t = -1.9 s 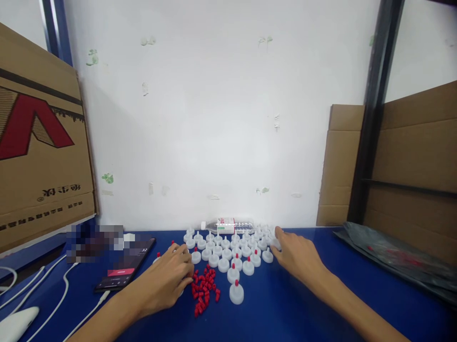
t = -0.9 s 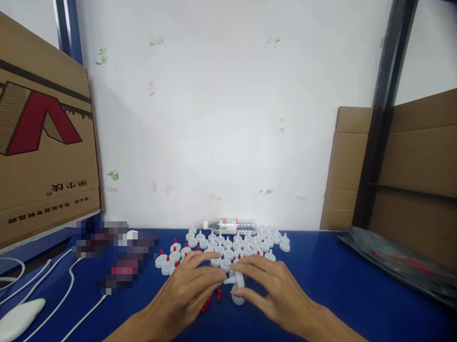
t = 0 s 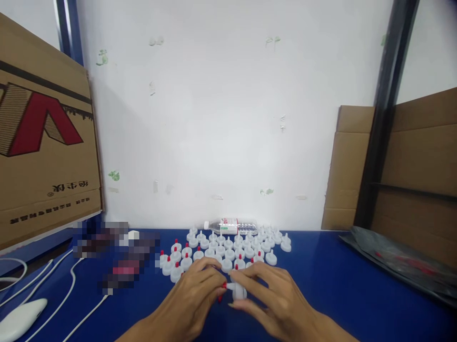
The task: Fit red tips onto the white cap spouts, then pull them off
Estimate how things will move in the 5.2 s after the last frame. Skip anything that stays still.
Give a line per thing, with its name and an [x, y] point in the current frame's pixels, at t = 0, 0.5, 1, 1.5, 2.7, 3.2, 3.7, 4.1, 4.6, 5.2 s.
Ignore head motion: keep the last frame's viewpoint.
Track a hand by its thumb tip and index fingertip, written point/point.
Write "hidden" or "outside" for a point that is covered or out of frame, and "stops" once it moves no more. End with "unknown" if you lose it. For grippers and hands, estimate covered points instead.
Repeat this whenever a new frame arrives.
white spout cap: [238, 291] [234, 296] [191, 242] [163, 240] [163, 251] stops
white spout cap: hidden hidden hidden hidden hidden hidden hidden [250, 266] [237, 280] [236, 281]
small red tip: [224, 285] [205, 254] [191, 233] hidden [162, 244] stops
small red tip: hidden hidden hidden hidden hidden hidden hidden hidden [221, 279] [226, 291]
left hand: [218, 283]/[230, 295] [220, 293]/[225, 309] [188, 238]/[192, 238] [151, 238]/[159, 241] [219, 301]/[227, 293] [219, 300]/[222, 302] [219, 298]/[222, 303] [217, 282]/[224, 286] [216, 279]/[227, 281] [222, 291]/[231, 272]
right hand: [238, 304]/[232, 277] [238, 308]/[229, 280] [250, 267]/[238, 253] [268, 237]/[268, 230] [274, 247]/[278, 246] [273, 242]/[271, 238] [262, 240]/[254, 242] [247, 273]/[244, 266] [242, 289]/[233, 284] [243, 295]/[230, 290]

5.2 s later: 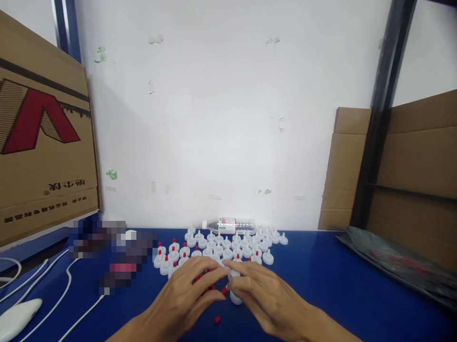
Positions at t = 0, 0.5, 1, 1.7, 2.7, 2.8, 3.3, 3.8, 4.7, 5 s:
white spout cap: [234, 280] [230, 293] [227, 300] [235, 287] [183, 301] [183, 301] hidden hidden hidden hidden
white spout cap: [268, 257] [268, 257] [268, 257] [268, 257] [268, 257] [268, 257] [267, 258] [265, 261] [244, 259] [236, 280]
small red tip: [224, 291] hidden hidden [228, 304] hidden hidden hidden hidden hidden hidden
left hand: [220, 290]/[229, 271] [226, 311]/[232, 275] [230, 321]/[234, 284] [225, 307]/[225, 289] [184, 285]/[184, 292] [184, 287]/[186, 291] [211, 324]/[218, 323] [210, 312]/[217, 317] [207, 277]/[222, 276] [209, 281]/[225, 277]
right hand: [241, 295]/[228, 289] [219, 327]/[211, 298] outside/[209, 310] [224, 320]/[222, 272] [275, 243]/[281, 246] [275, 248]/[281, 250] [276, 254]/[275, 252] [266, 257]/[268, 256] [242, 270]/[239, 254] [238, 290]/[227, 270]

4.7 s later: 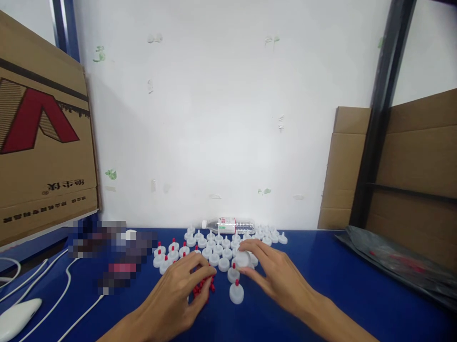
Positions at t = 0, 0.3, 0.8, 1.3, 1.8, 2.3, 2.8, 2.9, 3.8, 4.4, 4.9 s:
white spout cap: [243, 258] [235, 279] [235, 285] [231, 293] [228, 293] [228, 298] [227, 300] [227, 298] [197, 293] [178, 297] [184, 300]
small red tip: hidden hidden hidden [226, 315] [225, 318] [225, 321] [224, 317] [224, 316] hidden hidden [183, 287]
left hand: [206, 277]/[221, 276] [209, 280]/[225, 276] [215, 288]/[229, 286] [219, 304]/[229, 279] [222, 307]/[236, 280] [223, 314]/[237, 285] [218, 306]/[235, 279] [218, 304]/[233, 277] [198, 268]/[196, 283] [183, 279]/[180, 285] [182, 287]/[186, 288]
right hand: [241, 269]/[238, 254] [237, 290]/[226, 270] [236, 299]/[224, 272] outside/[210, 291] [226, 323]/[219, 313] [222, 334]/[214, 312] [223, 341]/[214, 298] [223, 340]/[215, 293] [242, 274]/[232, 253] [243, 264]/[234, 258] [233, 288]/[224, 269]

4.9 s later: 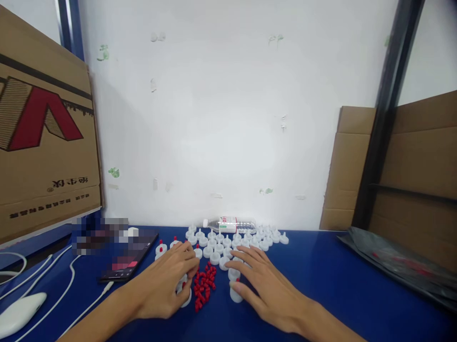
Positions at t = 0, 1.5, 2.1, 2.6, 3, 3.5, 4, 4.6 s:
white spout cap: [225, 263] [223, 265] [229, 277] [227, 281] [227, 280] [221, 263] [200, 290] [184, 311]
left hand: [184, 284]/[187, 285] [200, 284]/[197, 295] [206, 268]/[211, 272] [211, 276]/[221, 276] [212, 280]/[220, 294] [209, 259]/[214, 263] [201, 275]/[199, 283] [188, 303]/[189, 306]
right hand: [234, 286]/[225, 267] [223, 282]/[216, 262] [232, 283]/[217, 275] [231, 293]/[219, 280] [239, 291]/[225, 292] [237, 273]/[229, 250] [211, 333]/[202, 330] outside

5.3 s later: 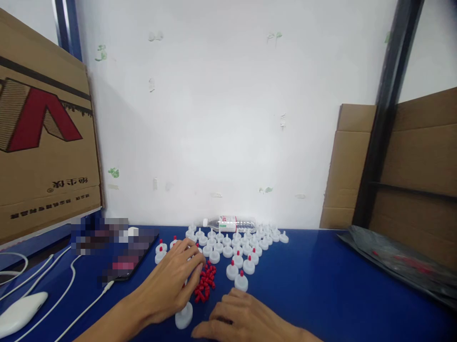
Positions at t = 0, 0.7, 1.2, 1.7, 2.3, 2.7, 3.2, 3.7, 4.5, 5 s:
white spout cap: hidden hidden [216, 236] [237, 274] [235, 283] [226, 265] [228, 275] [225, 289] [282, 251] [281, 251]
small red tip: hidden hidden hidden hidden hidden hidden [238, 269] [240, 284] [281, 240] [281, 244]
left hand: [199, 264]/[204, 274] [198, 248]/[208, 251] [213, 235]/[217, 240] [220, 263]/[229, 269] [229, 286]/[241, 275] [223, 272]/[227, 240] [226, 283]/[234, 263] [227, 298]/[239, 272] [204, 249]/[210, 257] [196, 254]/[200, 265]
right hand: outside/[195, 335] [218, 326]/[211, 333] [221, 327]/[213, 330] [229, 290]/[229, 294] [236, 290]/[227, 300] [238, 277]/[228, 278] [234, 268]/[237, 269] [233, 288]/[242, 285] [281, 239]/[280, 244] [281, 231]/[282, 233]

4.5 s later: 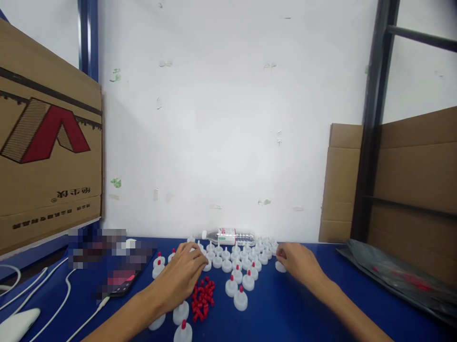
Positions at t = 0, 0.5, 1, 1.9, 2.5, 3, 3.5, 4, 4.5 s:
white spout cap: hidden hidden hidden [234, 288] [234, 289] [240, 272] [255, 273] [270, 275] [270, 275]
small red tip: hidden hidden hidden [229, 276] [224, 287] [229, 269] hidden hidden hidden
left hand: [204, 263]/[210, 271] [196, 268]/[199, 280] unknown
right hand: [281, 253]/[279, 258] [280, 245]/[282, 247] [279, 242]/[281, 256] [239, 296]/[232, 287] [247, 294]/[239, 305] [253, 288]/[232, 285] [263, 257]/[256, 261] [258, 260]/[253, 258] [253, 260]/[250, 256]

